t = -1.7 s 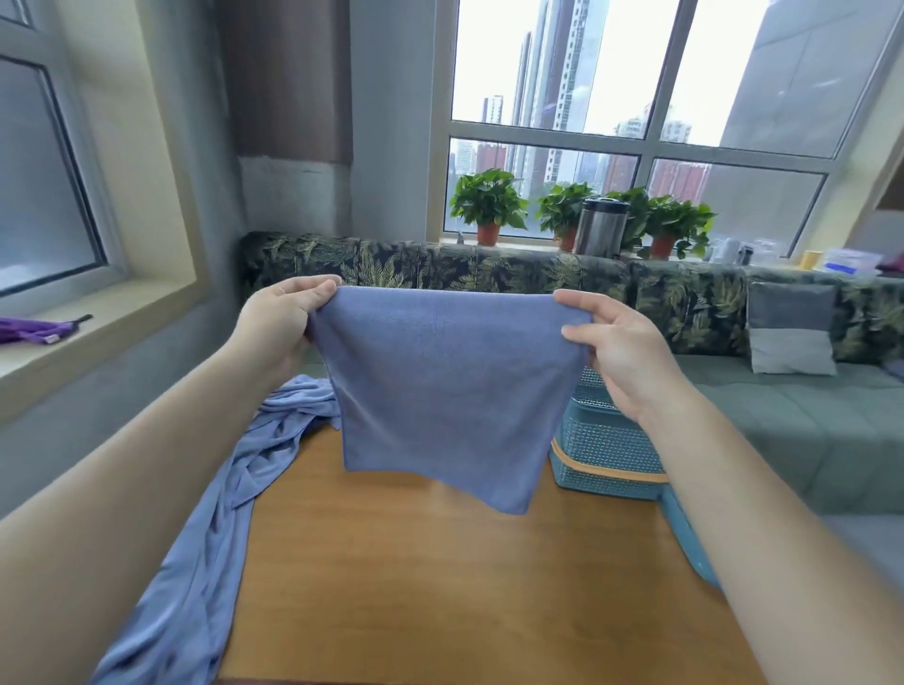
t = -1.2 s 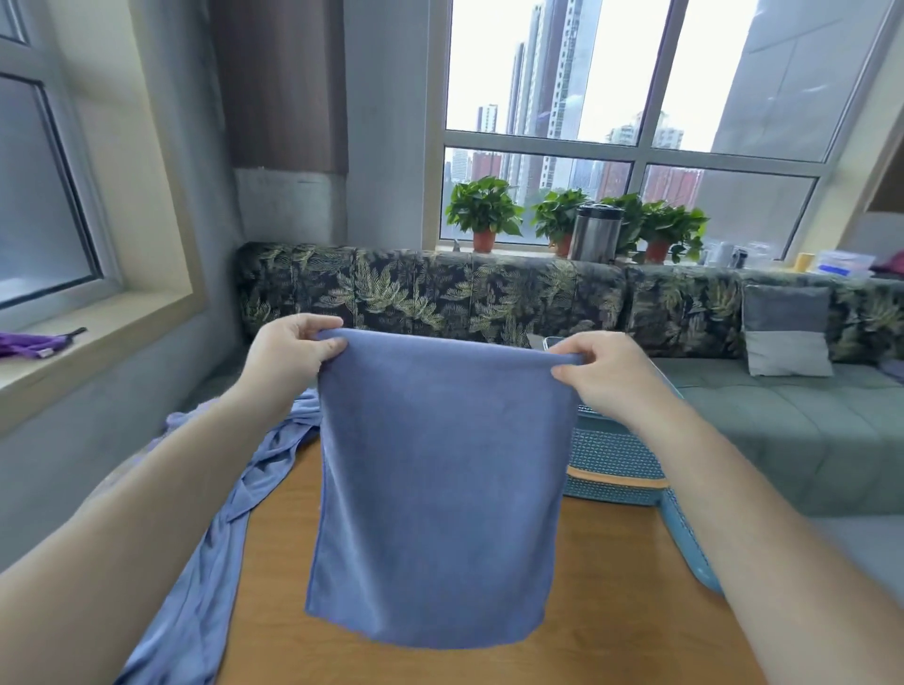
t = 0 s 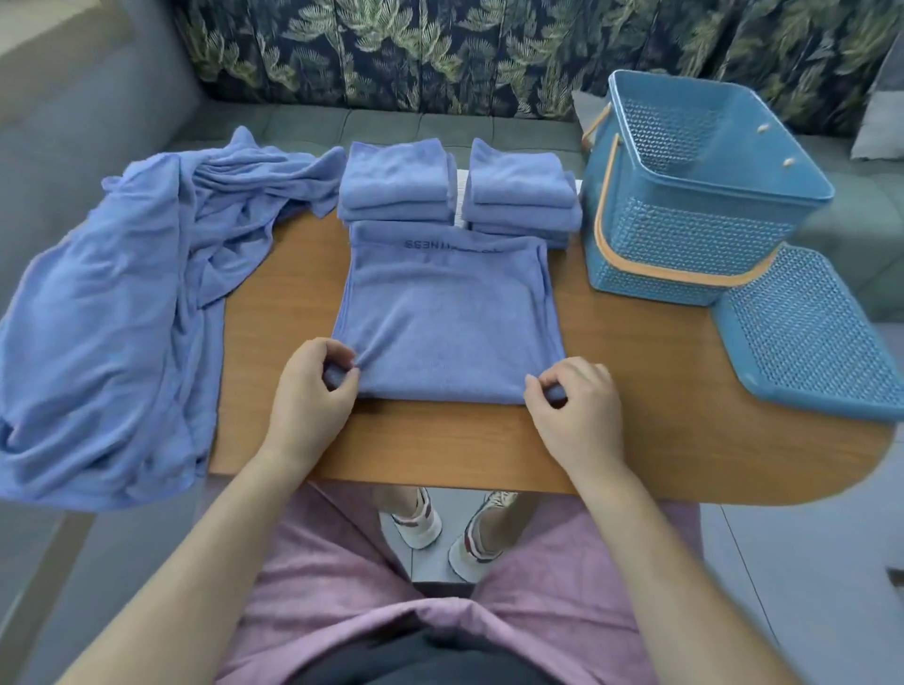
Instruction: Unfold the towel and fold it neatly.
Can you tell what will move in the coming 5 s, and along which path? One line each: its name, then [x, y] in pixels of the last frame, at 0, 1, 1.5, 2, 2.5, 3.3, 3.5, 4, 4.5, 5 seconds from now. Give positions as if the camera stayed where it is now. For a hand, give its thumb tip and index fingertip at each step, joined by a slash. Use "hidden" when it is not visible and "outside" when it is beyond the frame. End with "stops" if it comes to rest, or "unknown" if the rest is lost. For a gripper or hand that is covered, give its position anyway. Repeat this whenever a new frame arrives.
blue microfiber towel: [446, 318] [443, 356] [442, 390] [446, 387] [444, 395] [445, 392] [446, 391] [447, 379] [443, 284] [450, 215]
left hand: [353, 373]/[352, 365] [448, 353]/[440, 312] [380, 309]/[370, 298] [358, 296]/[359, 291] [366, 299]/[365, 297] [362, 303]/[353, 303] [363, 298]/[354, 302] [364, 273]/[359, 272] [320, 139]/[319, 133] outside/[237, 20]
right hand: [538, 381]/[545, 395] [469, 360]/[484, 319] [522, 323]/[532, 317] [548, 300]/[547, 303] [537, 310]/[540, 308] [549, 306]/[549, 307] [550, 305]/[551, 308] [559, 290]/[560, 295] [595, 179]/[595, 165] [697, 71]/[699, 59]

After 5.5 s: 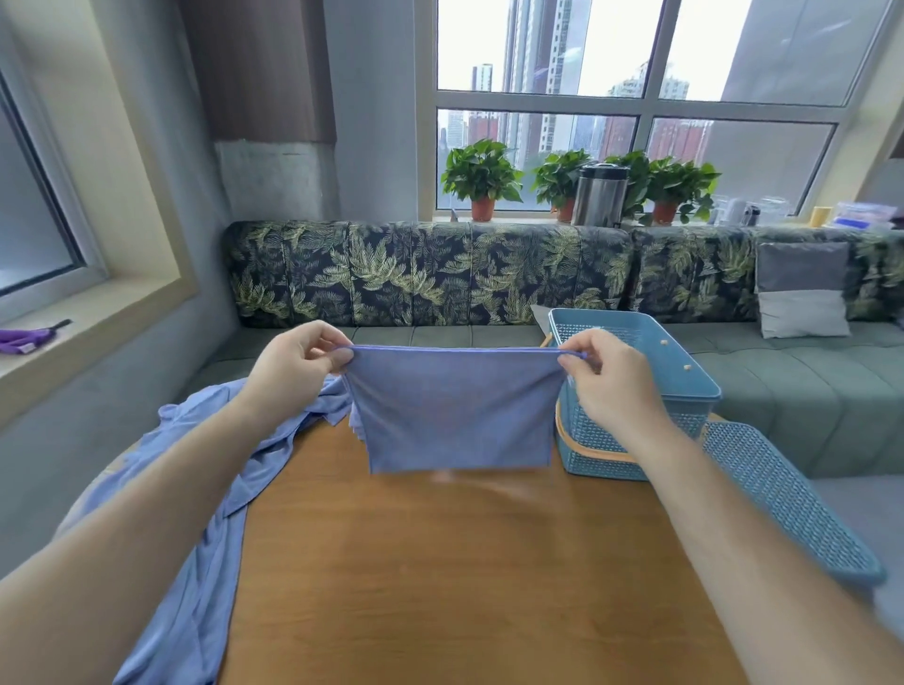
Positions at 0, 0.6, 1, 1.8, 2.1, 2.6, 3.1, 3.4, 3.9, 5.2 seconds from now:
blue microfiber towel: [456, 408] [460, 562] [460, 542] [455, 522] [454, 527] [457, 522] [450, 526] [451, 527] [449, 533] [458, 545]
left hand: [348, 354]/[348, 354] [353, 589]/[351, 592] [371, 495]/[368, 500] [459, 520]/[461, 491] [423, 523]/[419, 489] [416, 508]/[427, 480] [432, 550]/[426, 528] [441, 567]/[439, 520] [418, 633]/[437, 587] [433, 557]/[434, 523]
right hand: [565, 358]/[559, 356] [574, 599]/[575, 596] [552, 504]/[554, 504] [466, 511]/[460, 485] [490, 520]/[500, 488] [448, 528]/[454, 519] [463, 537]/[450, 506] [458, 565]/[453, 527] [462, 657]/[451, 597] [491, 535]/[485, 510]

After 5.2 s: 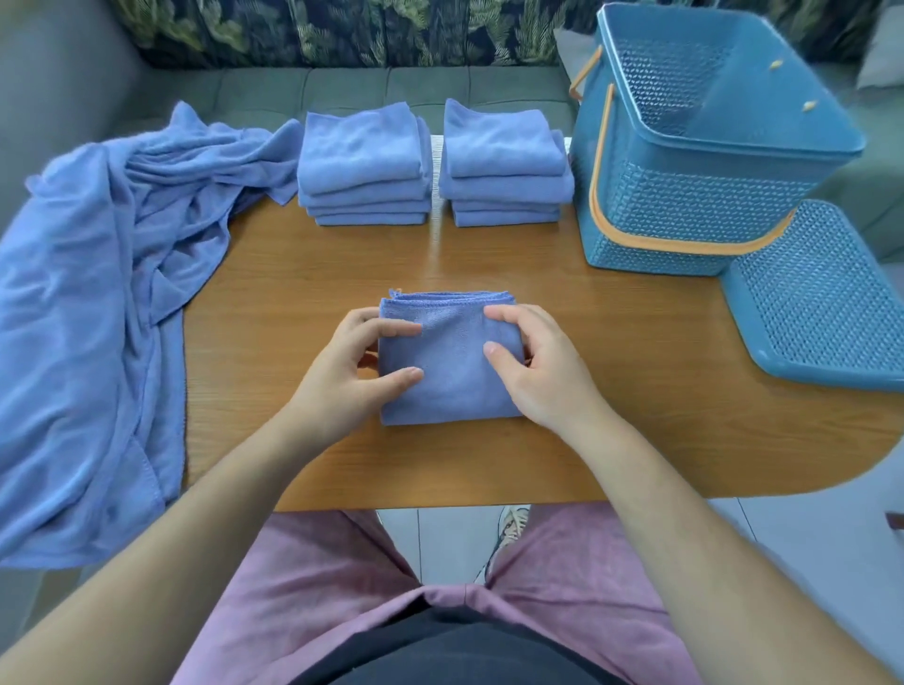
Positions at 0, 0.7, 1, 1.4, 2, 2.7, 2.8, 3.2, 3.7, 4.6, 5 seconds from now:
blue microfiber towel: [451, 359] [450, 340] [450, 344] [446, 334] [353, 89] [361, 135] [355, 129] [362, 132] stops
blue microfiber towel: hidden hidden hidden hidden hidden hidden hidden [33, 314] [56, 369] [240, 353] [259, 367]
left hand: [419, 374]/[420, 334] [436, 339]/[426, 302] [423, 362]/[403, 318] [414, 349]/[402, 302] [323, 91]/[308, 60] [353, 132]/[347, 122] [345, 122]/[345, 111] [170, 171]/[184, 153] [51, 221]/[69, 245] [296, 338]/[296, 326] [282, 342]/[248, 330]
right hand: [492, 346]/[485, 316] [472, 344]/[474, 293] [472, 356]/[494, 312] [482, 344]/[489, 294] [390, 96]/[403, 57] [367, 139]/[371, 116] [363, 124]/[368, 107] [189, 170]/[178, 141] [117, 209]/[130, 214] [345, 298]/[359, 278] [373, 342]/[390, 354]

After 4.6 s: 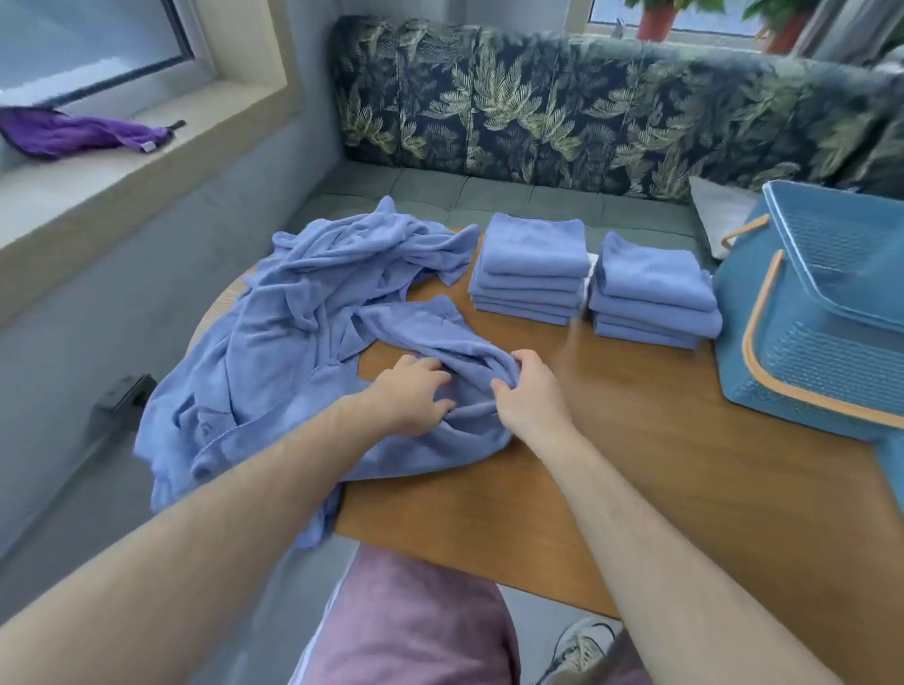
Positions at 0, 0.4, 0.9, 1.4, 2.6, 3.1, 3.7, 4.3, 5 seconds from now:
blue microfiber towel: [403, 403] [419, 420] [493, 413] [535, 385] [705, 382] [690, 261] [588, 420] [581, 441] [574, 462]
left hand: [446, 401]/[443, 390] [436, 402]/[410, 384] [471, 306]/[459, 314] [485, 233]/[465, 244] [509, 141]/[473, 111] [531, 118]/[545, 86] [473, 435]/[472, 429] [480, 440]/[462, 469] [557, 439]/[551, 398]
right hand: [497, 377]/[509, 363] [516, 422]/[526, 437] [607, 367]/[591, 375] [648, 305]/[668, 315] outside [878, 169]/[871, 169] [690, 507]/[688, 497] [698, 504]/[706, 559] [611, 458]/[616, 414]

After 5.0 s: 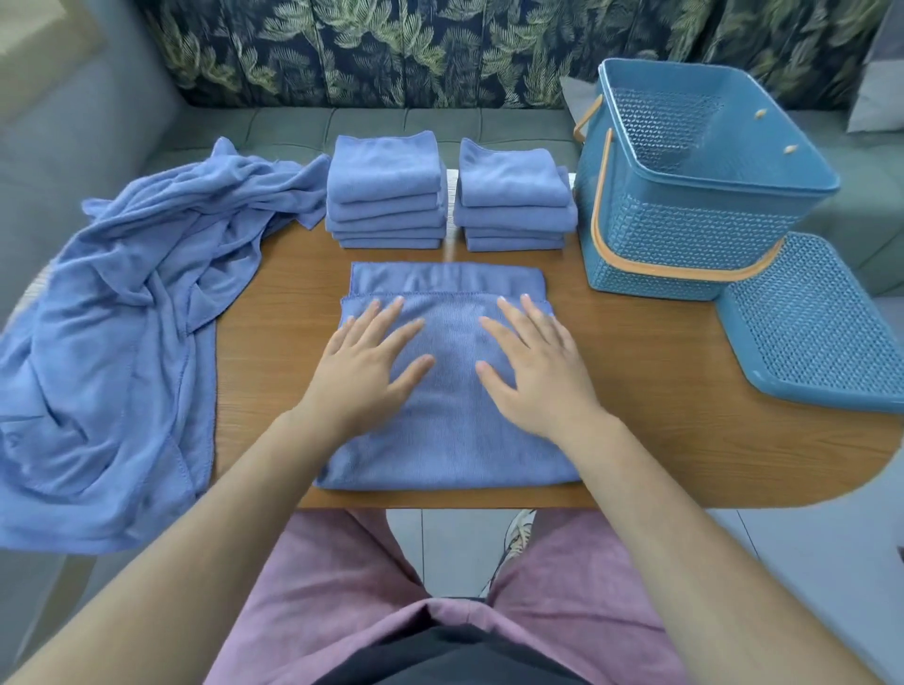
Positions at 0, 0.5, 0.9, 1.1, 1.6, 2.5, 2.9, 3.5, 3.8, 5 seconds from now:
blue microfiber towel: [446, 377] [447, 398] [446, 399] [448, 397] [447, 402] [447, 401] [448, 394] [443, 155] [457, 237] [454, 354]
left hand: [426, 359]/[421, 321] [389, 318]/[388, 303] [361, 321]/[358, 312] [359, 315]/[358, 309] [356, 303]/[352, 298] [355, 302]/[350, 299] [352, 289]/[341, 291] [274, 23]/[268, 15] [303, 205]/[297, 206] [364, 302]/[358, 307]
right hand: [482, 365]/[487, 323] [520, 327]/[518, 310] [536, 314]/[537, 313] [540, 313]/[534, 298] [539, 305]/[535, 299] [545, 308]/[543, 305] [550, 301]/[544, 299] [638, 40]/[624, 37] [620, 219]/[612, 212] [554, 311]/[555, 319]

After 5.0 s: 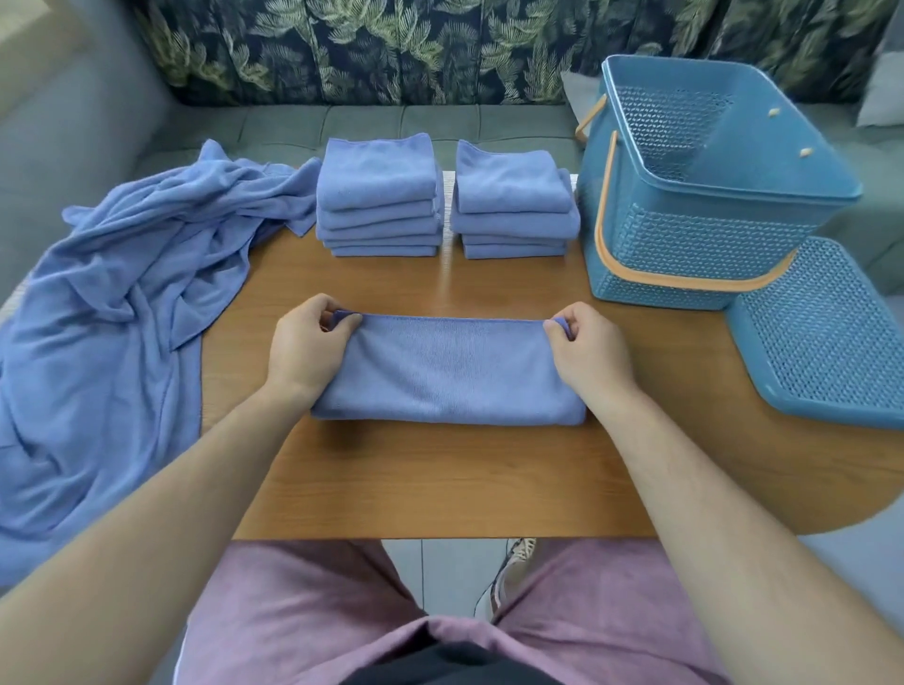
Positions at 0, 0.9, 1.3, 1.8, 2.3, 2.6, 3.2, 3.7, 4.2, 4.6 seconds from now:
blue microfiber towel: [451, 369] [447, 372] [452, 371] [453, 382] [451, 386] [450, 413] [447, 434] [443, 378] [440, 378] [447, 367]
left hand: [355, 315]/[349, 320] [379, 352]/[363, 311] [423, 367]/[446, 339] [435, 407]/[410, 412] [421, 463]/[434, 405] [431, 548]/[445, 458] [390, 459]/[388, 395] [426, 373]/[413, 340] stops
right hand: [555, 323]/[557, 332] [521, 355]/[539, 321] [414, 395]/[439, 363] [479, 390]/[459, 357] [467, 462]/[463, 407] [465, 563]/[465, 458] [505, 461]/[529, 413] [481, 345]/[473, 339] [453, 375]/[464, 334] [466, 376]/[475, 339]

